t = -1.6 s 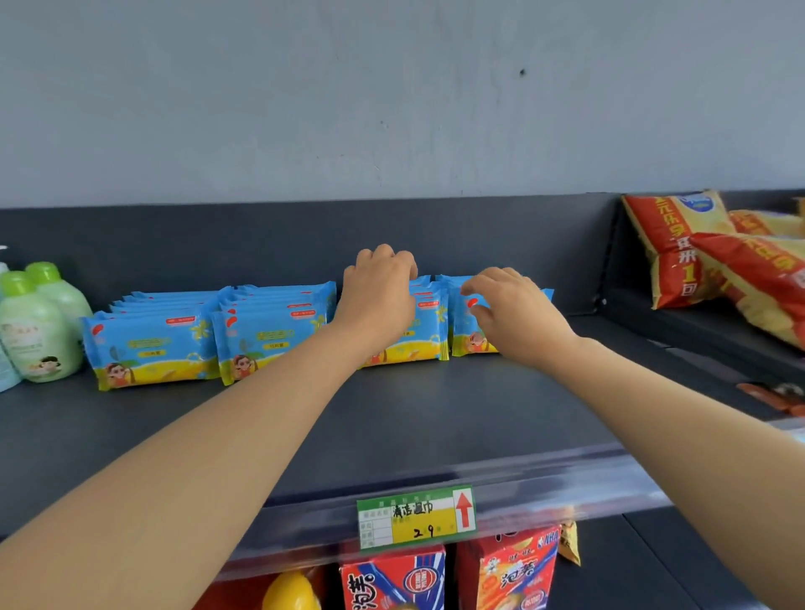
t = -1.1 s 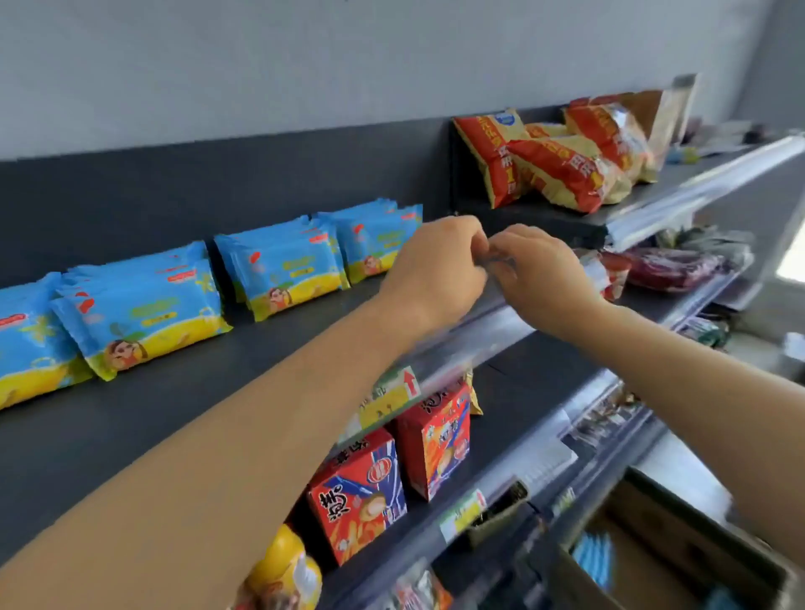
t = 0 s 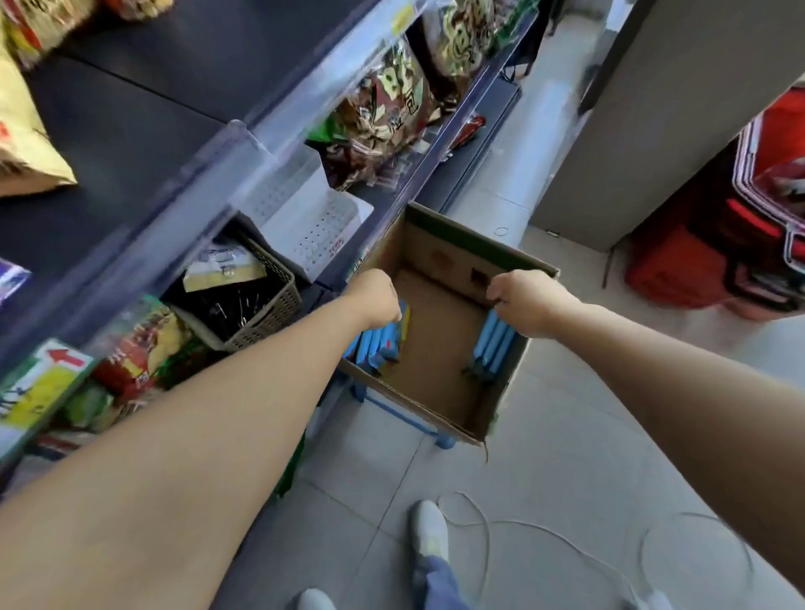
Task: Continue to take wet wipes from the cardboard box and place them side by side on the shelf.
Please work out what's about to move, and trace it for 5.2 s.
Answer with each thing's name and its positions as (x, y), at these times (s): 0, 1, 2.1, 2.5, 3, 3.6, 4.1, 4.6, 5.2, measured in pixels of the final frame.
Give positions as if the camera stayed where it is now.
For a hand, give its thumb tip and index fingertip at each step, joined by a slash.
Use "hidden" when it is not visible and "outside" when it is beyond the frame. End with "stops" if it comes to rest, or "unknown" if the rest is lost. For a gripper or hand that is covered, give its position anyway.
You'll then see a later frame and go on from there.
blue and yellow wet wipes pack: (484, 337) (468, 333) hidden hidden hidden hidden hidden hidden hidden
right hand: (506, 303)/(489, 299) (479, 325)/(474, 313) unknown

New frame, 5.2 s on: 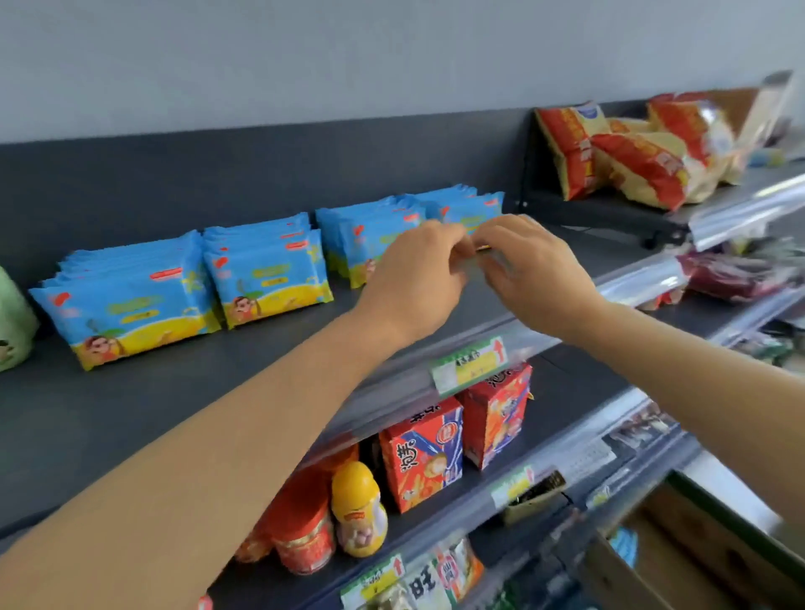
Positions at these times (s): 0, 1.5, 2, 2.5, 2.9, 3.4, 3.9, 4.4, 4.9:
blue and yellow wet wipes pack: hidden (619, 584) (657, 577) (716, 447) (702, 279) (421, 229) (413, 240) (408, 247) (406, 248)
blue and yellow wet wipes pack: hidden outside (767, 601) outside outside (583, 194) (542, 203) (518, 213) (508, 216)
left hand: (456, 266)/(468, 251) (644, 563)/(638, 560) (676, 553)/(664, 545) (728, 434)/(724, 429) (689, 251)/(695, 251) (417, 204)/(420, 187) (402, 214)/(410, 209) (397, 224)/(398, 219) (400, 230)/(398, 214)
right hand: (490, 263)/(472, 253) outside (754, 588)/(763, 595) outside outside (568, 194)/(558, 152) (523, 196)/(494, 184) (500, 205)/(468, 202) (486, 212)/(464, 198)

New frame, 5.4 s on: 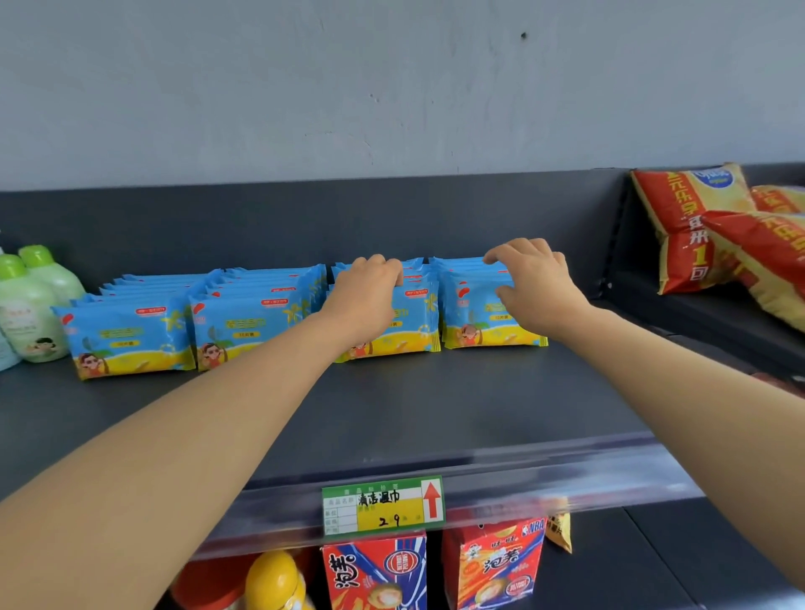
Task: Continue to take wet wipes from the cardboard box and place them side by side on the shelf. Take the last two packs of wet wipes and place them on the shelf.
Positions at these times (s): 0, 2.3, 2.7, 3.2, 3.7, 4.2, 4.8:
blue and yellow wet wipes pack: outside outside outside outside outside (199, 350) (28, 362)
blue and yellow wet wipes pack: outside outside outside outside outside (335, 324) (190, 345)

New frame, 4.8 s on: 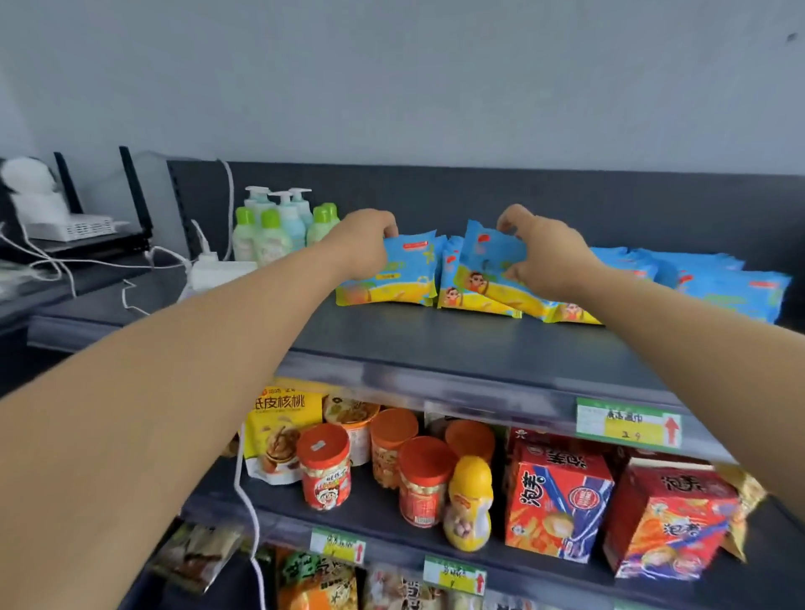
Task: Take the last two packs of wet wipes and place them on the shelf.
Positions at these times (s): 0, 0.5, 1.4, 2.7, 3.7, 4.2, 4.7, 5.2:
blue and yellow wet wipes pack: (506, 273) (483, 290) (477, 285) hidden hidden hidden hidden (485, 285)
blue and yellow wet wipes pack: outside outside outside outside outside outside outside (763, 305)
left hand: (366, 246)/(391, 236) (376, 262)/(397, 255) (385, 266)/(398, 243) outside outside outside outside (693, 288)/(703, 289)
right hand: (516, 266)/(504, 231) (484, 286)/(470, 259) (487, 277)/(488, 242) outside outside outside outside (793, 320)/outside

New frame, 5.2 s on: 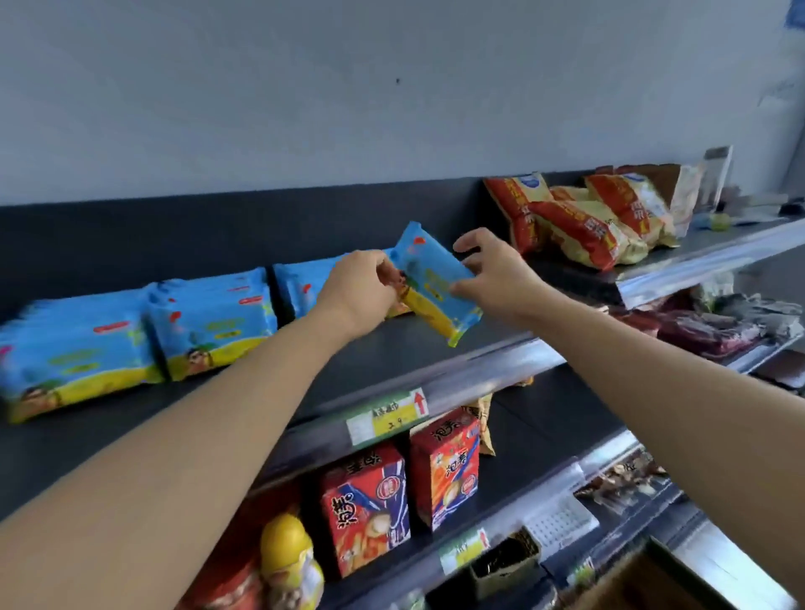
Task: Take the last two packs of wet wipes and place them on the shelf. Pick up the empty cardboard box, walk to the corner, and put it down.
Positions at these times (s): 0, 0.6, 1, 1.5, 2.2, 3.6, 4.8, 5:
blue and yellow wet wipes pack: (434, 284) (342, 307) (337, 304) (337, 300) (411, 312) hidden hidden hidden
open cardboard box with green stripe: (648, 582) (648, 582) (648, 582) (648, 582) (648, 582) outside hidden hidden
left hand: (391, 283)/(398, 281) (271, 332)/(275, 320) (281, 328)/(282, 315) (293, 318)/(297, 308) (684, 409)/(682, 398) (629, 552)/(631, 551) outside unknown
right hand: (453, 289)/(450, 250) (356, 295)/(336, 284) (349, 283)/(328, 272) (357, 260)/(341, 248) (716, 415)/(697, 400) outside unknown

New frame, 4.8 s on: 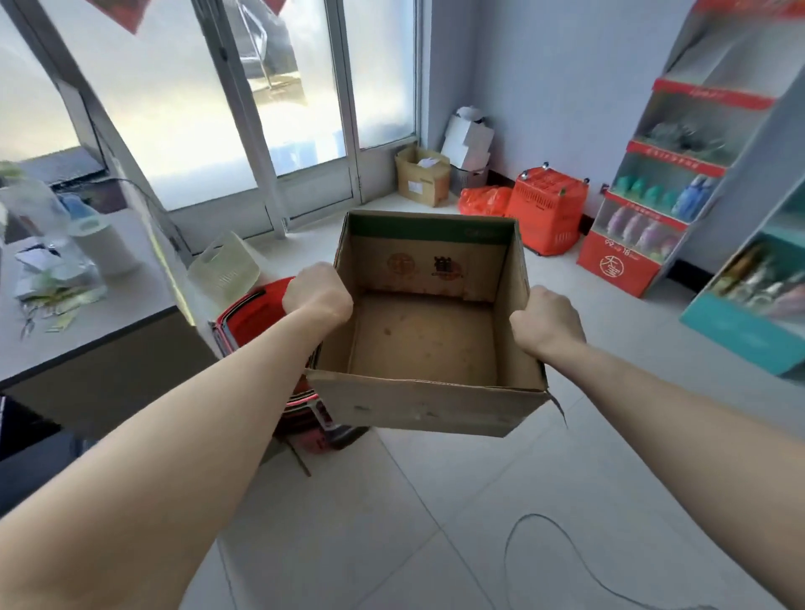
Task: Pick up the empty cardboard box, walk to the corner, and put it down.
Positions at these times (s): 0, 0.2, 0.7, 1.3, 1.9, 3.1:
open cardboard box with green stripe: (430, 325) (469, 259) (505, 169) (530, 118) (551, 100) (565, 156)
left hand: (325, 299)/(328, 294) (380, 229)/(383, 227) (450, 136)/(452, 137) (492, 91)/(492, 94) (522, 77)/(522, 77) (543, 134)/(545, 136)
right hand: (530, 313)/(530, 309) (557, 250)/(558, 249) (571, 157)/(573, 158) (579, 103)/(582, 105) (589, 91)/(589, 92) (588, 150)/(591, 151)

